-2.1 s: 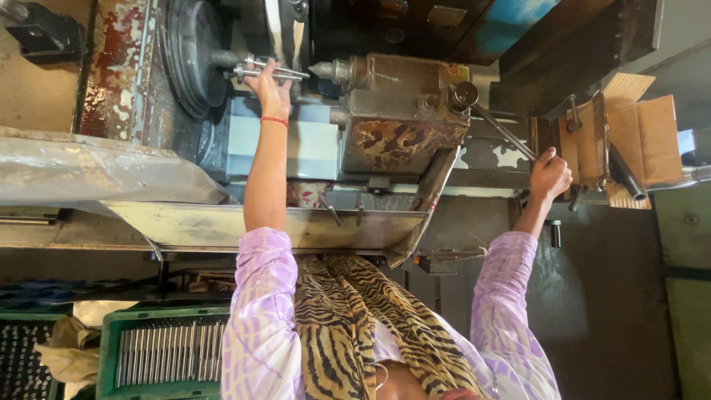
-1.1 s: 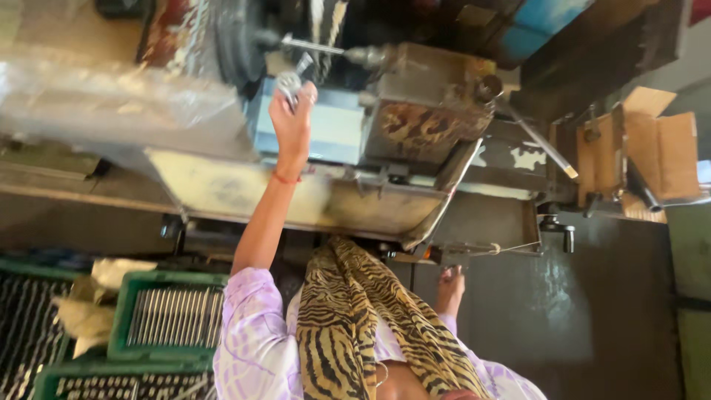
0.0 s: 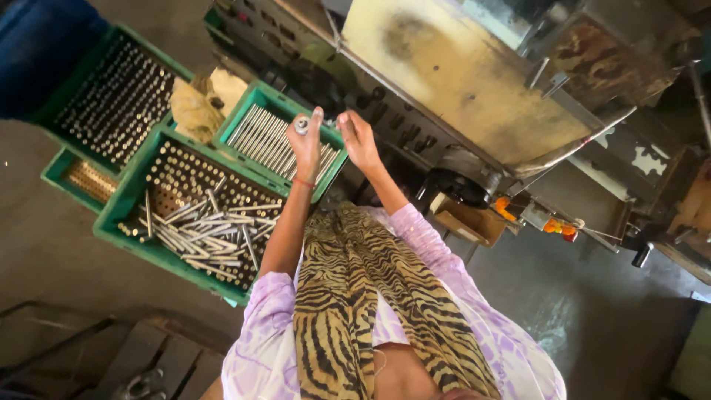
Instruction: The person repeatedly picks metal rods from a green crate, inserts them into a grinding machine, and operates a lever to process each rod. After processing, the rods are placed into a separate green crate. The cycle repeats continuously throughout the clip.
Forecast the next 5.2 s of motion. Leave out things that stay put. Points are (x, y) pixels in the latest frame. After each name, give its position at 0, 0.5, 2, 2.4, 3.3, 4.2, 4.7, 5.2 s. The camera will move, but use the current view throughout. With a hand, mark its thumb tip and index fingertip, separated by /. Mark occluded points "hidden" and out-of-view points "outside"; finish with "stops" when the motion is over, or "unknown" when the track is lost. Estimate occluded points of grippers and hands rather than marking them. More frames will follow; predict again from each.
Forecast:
ring-shaped steel clamp with screw: (303, 126) (295, 138) (378, 160) (350, 147) (363, 144) (378, 151) (387, 157) (391, 153)
shiny steel rod: hidden hidden (272, 190) (341, 157) (344, 173) (356, 180) (378, 167) (369, 181)
left hand: (319, 109)/(311, 131) (309, 116)/(302, 140) (284, 185)/(281, 180) (351, 159)/(349, 134) (379, 149)/(373, 151) (394, 155)/(380, 161) (406, 170)/(393, 172) (402, 161)/(397, 166)
right hand: (342, 110)/(337, 122) (327, 122)/(319, 126) (395, 170)/(397, 165) (377, 155)/(373, 148) (388, 159)/(393, 156) (393, 169)/(410, 166) (405, 180)/(413, 174) (403, 180)/(407, 180)

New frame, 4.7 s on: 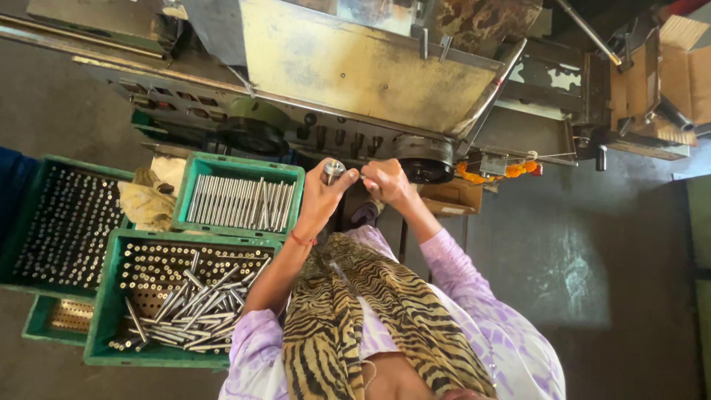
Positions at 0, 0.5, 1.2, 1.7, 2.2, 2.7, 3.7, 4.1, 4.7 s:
long steel machine lever: (589, 31) (589, 31) (589, 31) (589, 31) (589, 31) (575, 19) (569, 34) (572, 31) (573, 26)
ring-shaped steel clamp with screw: (334, 169) (335, 164) (338, 171) (321, 171) (294, 141) outside hidden hidden outside
shiny steel rod: (330, 181) (328, 197) (335, 180) (313, 204) (292, 146) (376, 27) (372, 12) (372, 10) outside
left hand: (356, 173)/(345, 179) (348, 167)/(347, 172) (354, 172)/(349, 176) (323, 169)/(324, 167) (305, 146)/(295, 138) outside outside outside outside
right hand: (360, 182)/(364, 174) (356, 182)/(360, 181) (369, 191)/(365, 193) (347, 187)/(355, 188) (405, 127)/(415, 133) (580, 31)/(583, 48) (610, 54)/(601, 75) (612, 55)/(602, 73) (610, 57)/(599, 78)

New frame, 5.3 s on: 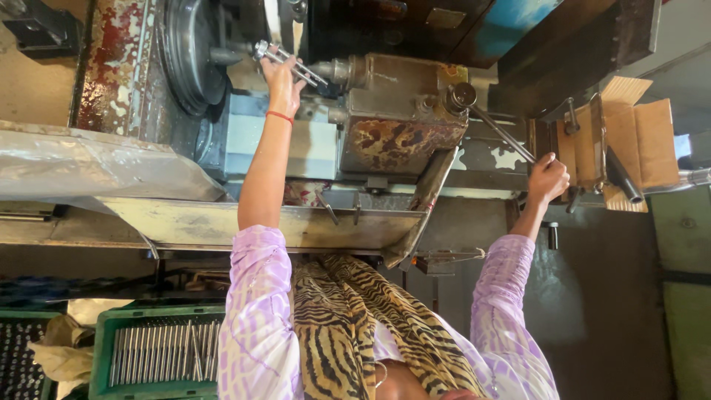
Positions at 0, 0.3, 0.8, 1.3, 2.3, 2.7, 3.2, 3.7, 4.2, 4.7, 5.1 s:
long steel machine lever: (505, 134) (505, 135) (505, 139) (502, 151) (502, 151) (502, 151) hidden hidden hidden hidden hidden
ring-shaped steel clamp with screw: (263, 48) (258, 62) (245, 62) hidden hidden hidden hidden hidden hidden hidden hidden
ring-shaped steel clamp with screw: (258, 54) (247, 66) (235, 70) (226, 47) (186, 306) (178, 353) (168, 354) (174, 361) (190, 307) (280, 293) (270, 305)
shiny steel rod: (288, 71) (278, 75) (267, 70) (259, 78) (185, 308) (175, 358) (169, 351) (173, 362) (216, 341) hidden hidden
shiny steel rod: (297, 66) (288, 70) (278, 65) (280, 64) hidden hidden hidden hidden hidden hidden hidden
shiny steel rod: hidden hidden hidden hidden hidden hidden hidden hidden hidden outside (207, 376)
left hand: (294, 48)/(274, 34) (281, 55)/(256, 44) (270, 51)/(239, 44) (254, 49)/(249, 54) (196, 284)/(200, 304) (184, 334)/(178, 353) (177, 328)/(182, 350) (177, 335)/(184, 356) (229, 325)/(225, 330) (219, 383)/(217, 381) (212, 369)/(209, 370)
right hand: (555, 143)/(546, 161) (555, 143)/(546, 161) (544, 157)/(542, 164) (461, 259)/(452, 264) (212, 299)/(215, 310) (198, 315)/(199, 323) (187, 328)/(187, 334) (192, 331)/(192, 331) (223, 306)/(221, 294) (301, 295)/(301, 288) (290, 309)/(291, 298)

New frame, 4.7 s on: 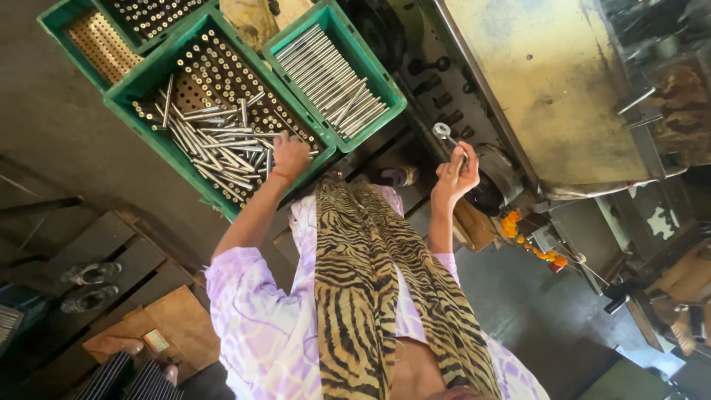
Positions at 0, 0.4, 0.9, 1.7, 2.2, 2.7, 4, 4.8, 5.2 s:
ring-shaped steel clamp with screw: (442, 131) (431, 130) (421, 108) (423, 102) (432, 123) (458, 130) (362, 75) outside hidden
shiny steel rod: (278, 144) (310, 133) (401, 127) (416, 108) (424, 129) (426, 153) (343, 109) (600, 28) (598, 15)
left hand: (315, 146)/(311, 145) (320, 133)/(313, 131) (412, 123)/(421, 98) (438, 117)/(436, 108) (447, 139)/(444, 128) (466, 144)/(468, 135) (375, 79)/(371, 75) outside outside
right hand: (459, 148)/(459, 143) (446, 147)/(448, 142) (447, 132)/(443, 123) (450, 131)/(438, 134) (448, 149)/(449, 145) (457, 176)/(449, 177) (478, 166)/(478, 172) outside outside/(701, 239)

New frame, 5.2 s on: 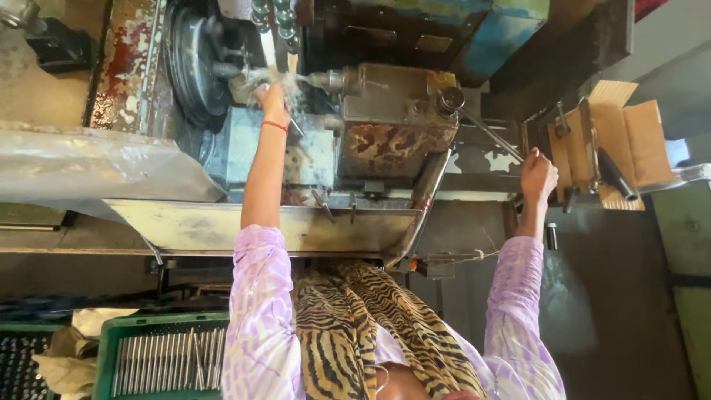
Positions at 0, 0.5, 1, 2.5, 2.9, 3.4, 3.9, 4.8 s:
ring-shaped steel clamp with screw: hidden hidden hidden (258, 66) (243, 83) (239, 83) (236, 83) (223, 174)
ring-shaped steel clamp with screw: hidden hidden hidden (267, 59) (251, 75) stops
shiny steel rod: hidden hidden hidden (286, 80) (273, 88) (268, 85) (266, 84) (225, 183)
shiny steel rod: (291, 120) (292, 119) (292, 118) (296, 76) (279, 82) (276, 77) stops
left hand: (282, 62)/(271, 65) (280, 73)/(276, 73) (281, 71)/(273, 70) (288, 54)/(271, 48) (269, 62)/(251, 63) (264, 61)/(242, 62) (263, 59)/(239, 58) (246, 172)/(239, 182)
right hand: (534, 138)/(532, 152) (540, 142)/(535, 160) (541, 141)/(535, 161) (543, 142)/(538, 159) (545, 142)/(538, 160) (537, 156)/(534, 171) (528, 165)/(533, 179) (454, 258)/(447, 263)

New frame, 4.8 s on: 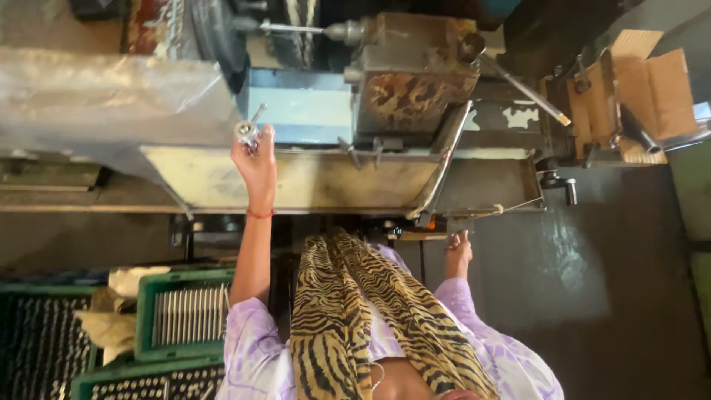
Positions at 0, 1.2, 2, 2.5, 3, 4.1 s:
ring-shaped steel clamp with screw: (247, 130) (199, 305) (268, 236) (295, 251) (274, 279) (273, 278)
shiny steel rod: (249, 139) (199, 305) (235, 299) hidden hidden hidden
shiny steel rod: hidden hidden hidden (236, 368) (229, 324) (269, 319)
left hand: (269, 128)/(262, 139) (204, 278)/(211, 300) (256, 310)/(257, 299) (250, 347)/(248, 347) (238, 323)/(231, 310) (285, 277)/(282, 279)
right hand: (471, 217)/(465, 222) (224, 275)/(218, 278) (296, 239)/(295, 231) (318, 253)/(318, 246) (296, 278)/(295, 267) (300, 270)/(305, 264)

